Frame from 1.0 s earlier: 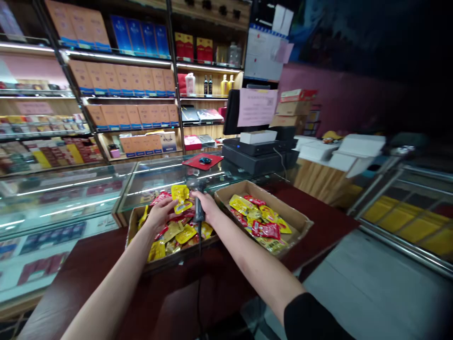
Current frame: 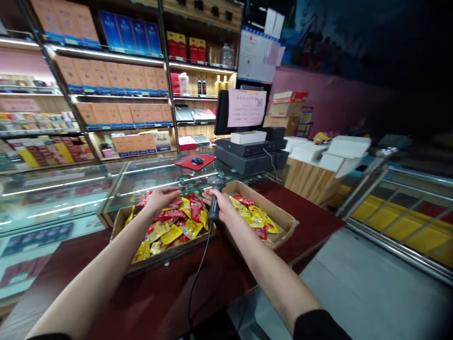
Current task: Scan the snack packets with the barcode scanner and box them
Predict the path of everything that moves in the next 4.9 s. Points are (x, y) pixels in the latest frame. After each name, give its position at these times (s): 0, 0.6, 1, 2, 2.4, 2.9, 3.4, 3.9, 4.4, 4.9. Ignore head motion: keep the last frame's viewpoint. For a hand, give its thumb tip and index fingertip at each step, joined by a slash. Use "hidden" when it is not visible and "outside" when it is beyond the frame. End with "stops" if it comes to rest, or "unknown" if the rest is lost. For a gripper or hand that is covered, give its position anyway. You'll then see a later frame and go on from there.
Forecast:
dark handheld barcode scanner: (215, 197) (178, 209) (179, 213) (179, 207) (182, 209) (176, 224) (165, 239) (164, 238) (167, 238) (169, 243)
red snack packet: hidden hidden (165, 211) (164, 205) (154, 202) (162, 198) (163, 200) (162, 200) (160, 201) hidden
left hand: (184, 193)/(181, 189) (160, 210)/(157, 209) (164, 212)/(159, 207) (162, 205)/(162, 207) (152, 205)/(153, 205) (161, 201)/(161, 203) (161, 203)/(161, 206) (161, 204)/(160, 205) (156, 206)/(155, 206) unknown
right hand: (210, 190)/(211, 189) (170, 204)/(173, 201) (171, 207)/(175, 205) (169, 203)/(173, 199) (172, 204)/(176, 201) (165, 223)/(170, 221) (151, 241)/(159, 238) (151, 241)/(159, 237) (155, 242)/(162, 241) (157, 245)/(164, 245)

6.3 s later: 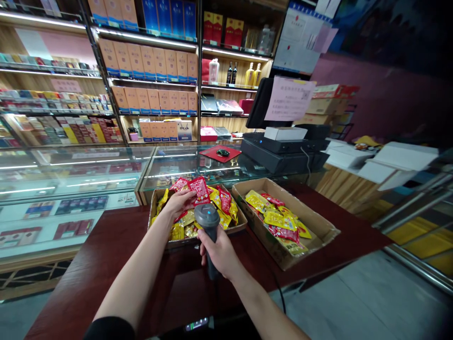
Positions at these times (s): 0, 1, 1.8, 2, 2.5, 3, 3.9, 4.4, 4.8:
dark handheld barcode scanner: (209, 228) (228, 207) (297, 192) (264, 191) (215, 201) (218, 201) (220, 206) (213, 223) (206, 237)
red snack packet: (199, 190) (203, 193) (279, 206) stops
yellow snack packet: hidden hidden hidden hidden (195, 188) (189, 198) (200, 196) (196, 188) (197, 190)
left hand: (197, 193)/(193, 193) (201, 194)/(198, 194) (254, 179)/(250, 179) (220, 177)/(216, 175) (201, 194)/(195, 201) (185, 196)/(184, 192) (203, 196)/(199, 194) (199, 192)/(195, 191) (200, 192)/(194, 191)
right hand: (199, 230)/(203, 229) (219, 204)/(218, 202) (292, 180)/(289, 182) (258, 179)/(256, 180) (207, 191)/(208, 193) (204, 192)/(207, 190) (207, 197)/(212, 196) (201, 219)/(204, 220) (194, 237)/(198, 236)

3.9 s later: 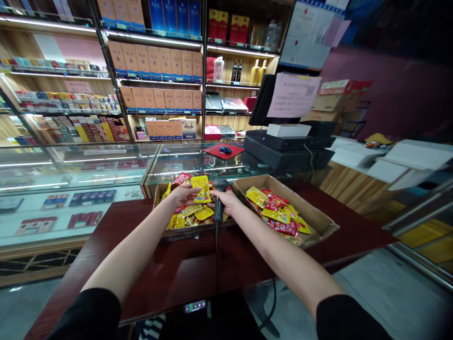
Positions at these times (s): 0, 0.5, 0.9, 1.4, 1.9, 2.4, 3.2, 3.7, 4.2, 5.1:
dark handheld barcode scanner: (219, 198) (211, 212) (204, 223) (207, 221) (208, 220) (209, 220) (259, 189) (301, 192) (248, 185) (208, 194)
yellow snack packet: (201, 189) (198, 181) (198, 183) (198, 182) (199, 182) (199, 182) (239, 182) (272, 205) stops
left hand: (204, 189)/(200, 187) (200, 185)/(196, 184) (200, 185)/(195, 184) (200, 186)/(194, 184) (196, 184)/(195, 185) (198, 183)/(195, 183) (242, 181)/(237, 180) (275, 187)/(269, 186) (225, 175)/(222, 174) (190, 209)/(189, 202)
right hand: (208, 190)/(212, 189) (200, 208)/(203, 209) (193, 222)/(197, 223) (194, 218)/(198, 220) (196, 217)/(198, 220) (198, 215)/(200, 219) (251, 178)/(251, 179) (297, 181)/(296, 182) (241, 175)/(241, 176) (199, 191)/(200, 190)

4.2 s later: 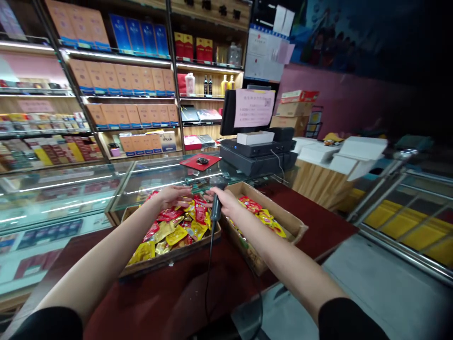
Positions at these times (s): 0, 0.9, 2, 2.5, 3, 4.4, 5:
dark handheld barcode scanner: (217, 199) (175, 215) (189, 211) (191, 212) (174, 238) (170, 248) (218, 206)
pale yellow snack packet: hidden (165, 230) (170, 213) (172, 200) (177, 202) (174, 205) (197, 203)
left hand: (193, 191)/(191, 190) (160, 233)/(159, 225) (170, 212)/(173, 205) (166, 201)/(165, 199) (170, 204)/(167, 201) (168, 203)/(166, 201) (190, 201)/(187, 197)
right hand: (209, 189)/(210, 190) (165, 213)/(166, 212) (180, 207)/(182, 203) (183, 209)/(185, 205) (160, 238)/(167, 234) (155, 249)/(161, 245) (211, 195)/(211, 197)

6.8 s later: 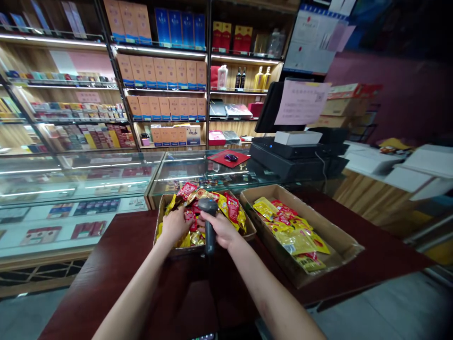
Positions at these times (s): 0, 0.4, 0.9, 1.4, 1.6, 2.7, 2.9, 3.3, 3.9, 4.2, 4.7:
dark handheld barcode scanner: (209, 219) (223, 213) (235, 210) (236, 212) (233, 215) (216, 240) (217, 237) (223, 211) (290, 201) (299, 206) (237, 210)
red snack packet: (191, 215) (197, 217) (209, 210) (214, 195) (209, 195) (202, 197) (202, 197) (199, 200) (256, 192) (270, 213) (270, 213)
left hand: (194, 220)/(189, 212) (202, 212)/(199, 192) (220, 206)/(221, 185) (220, 202)/(218, 201) (213, 201)/(210, 199) (205, 202)/(203, 199) (205, 203)/(203, 199) (202, 206)/(199, 204) (263, 196)/(258, 193) (266, 198)/(259, 196) (211, 202)/(208, 198)
right hand: (200, 212)/(201, 213) (210, 209)/(214, 208) (221, 205)/(224, 201) (225, 202)/(230, 203) (222, 206)/(225, 206) (204, 237)/(204, 233) (206, 233)/(206, 229) (213, 209)/(214, 208) (281, 197)/(283, 196) (291, 200)/(290, 199) (229, 206)/(228, 203)

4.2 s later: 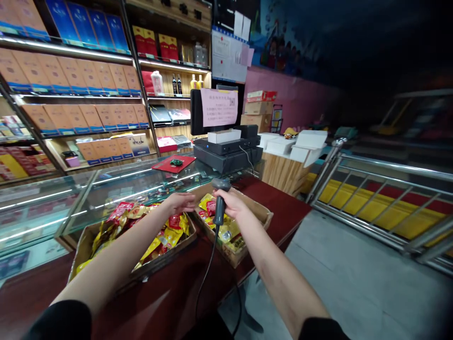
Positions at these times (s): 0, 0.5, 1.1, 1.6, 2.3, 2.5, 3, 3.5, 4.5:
dark handheld barcode scanner: (220, 196) (165, 218) (156, 231) (151, 232) (147, 231) (148, 238) (141, 262) (138, 262) hidden
yellow snack packet: hidden hidden (142, 242) (119, 245) (133, 222) (131, 220) (133, 220) (134, 220) (127, 224)
left hand: (197, 197)/(194, 196) (136, 219)/(136, 215) (142, 247)/(133, 235) (117, 244)/(117, 224) (135, 222)/(135, 221) (134, 221)/(130, 220) (137, 221)/(133, 220) (137, 221)/(132, 220) (127, 225)/(127, 222)
right hand: (213, 193)/(213, 192) (156, 216)/(156, 214) (146, 233)/(149, 229) (138, 236)/(141, 229) (137, 233)/(139, 225) (134, 242)/(138, 235) (123, 261)/(130, 260) (120, 262)/(129, 261) unknown

